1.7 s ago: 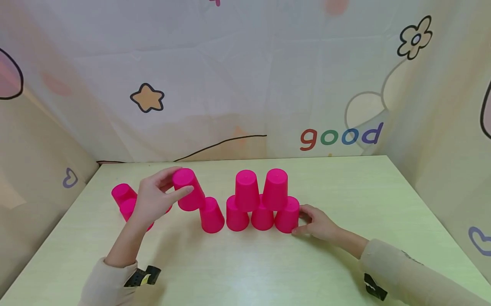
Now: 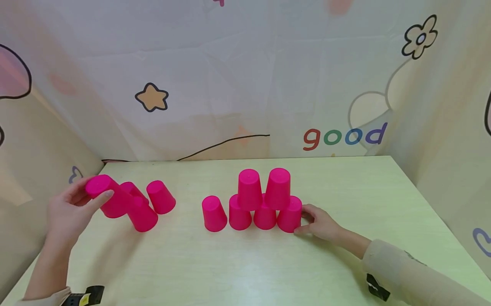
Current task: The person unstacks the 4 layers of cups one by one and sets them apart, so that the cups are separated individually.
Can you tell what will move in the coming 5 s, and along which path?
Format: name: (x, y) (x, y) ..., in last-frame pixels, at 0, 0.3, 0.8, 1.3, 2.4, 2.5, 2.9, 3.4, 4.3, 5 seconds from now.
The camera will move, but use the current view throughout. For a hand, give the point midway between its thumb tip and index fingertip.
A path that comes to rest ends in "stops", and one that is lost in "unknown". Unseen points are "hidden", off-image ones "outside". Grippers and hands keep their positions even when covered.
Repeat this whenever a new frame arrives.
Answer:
pink plastic cup: (107, 196) (100, 198) (98, 204) (109, 214) (116, 212) stops
left hand: (116, 182) (105, 182) (103, 189) (113, 199) (124, 181) (129, 179) (150, 177) (173, 179) (209, 176) (238, 178)

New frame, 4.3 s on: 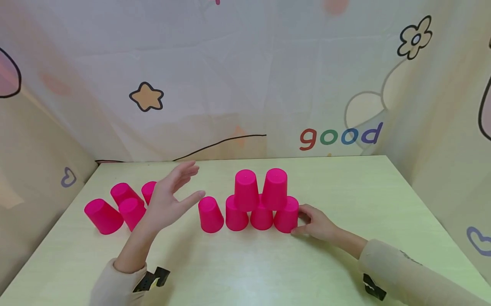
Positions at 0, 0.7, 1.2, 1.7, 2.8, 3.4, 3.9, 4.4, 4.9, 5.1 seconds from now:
pink plastic cup: (246, 190) (246, 190) (246, 191) (247, 191) (215, 195) (188, 199) (165, 202) (162, 204) stops
left hand: (205, 176) (235, 178) (249, 181) (252, 183) (222, 189) (194, 191) (172, 193) (169, 196) stops

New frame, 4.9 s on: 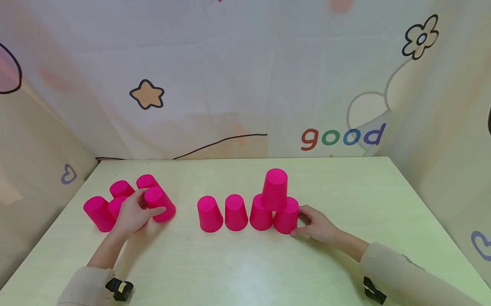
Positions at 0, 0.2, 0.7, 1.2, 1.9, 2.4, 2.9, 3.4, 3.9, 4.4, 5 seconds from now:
left hand: (168, 195) (168, 196) (167, 188) (173, 181) (205, 176) (224, 175) (242, 171) (259, 172) (273, 176) (276, 177) (273, 178)

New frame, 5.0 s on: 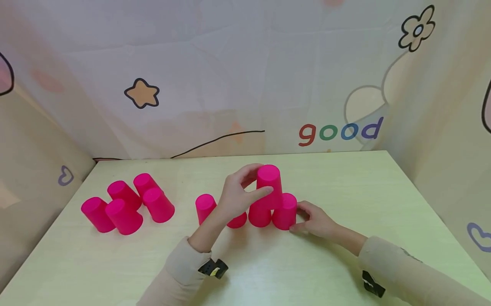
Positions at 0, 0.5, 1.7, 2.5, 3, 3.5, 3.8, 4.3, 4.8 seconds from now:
pink plastic cup: (269, 187) (258, 186) (206, 184) (170, 194) (156, 202) (146, 210) (143, 214) (142, 221) (143, 223)
left hand: (270, 175) (257, 176) (207, 174) (172, 182) (158, 190) (151, 197) (146, 201) (147, 204) (148, 207)

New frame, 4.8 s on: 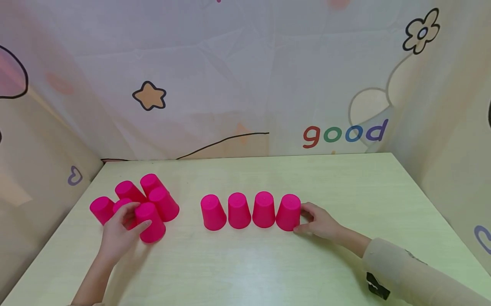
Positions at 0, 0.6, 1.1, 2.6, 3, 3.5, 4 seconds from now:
pink plastic cup: (213, 212) (213, 212) (213, 212) (213, 212) (214, 212) (210, 214) (189, 221)
left hand: (154, 207) (154, 205) (162, 199) (218, 199) (218, 201) (213, 202) (195, 209)

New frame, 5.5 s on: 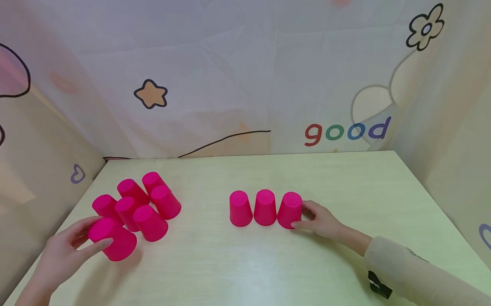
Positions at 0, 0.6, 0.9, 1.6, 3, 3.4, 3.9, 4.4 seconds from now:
left hand: (120, 223) (117, 224) (121, 225) (114, 211) (238, 184) (245, 188) (246, 197) (245, 196)
right hand: (291, 210) (291, 211) (290, 211) (291, 209) (288, 199) stops

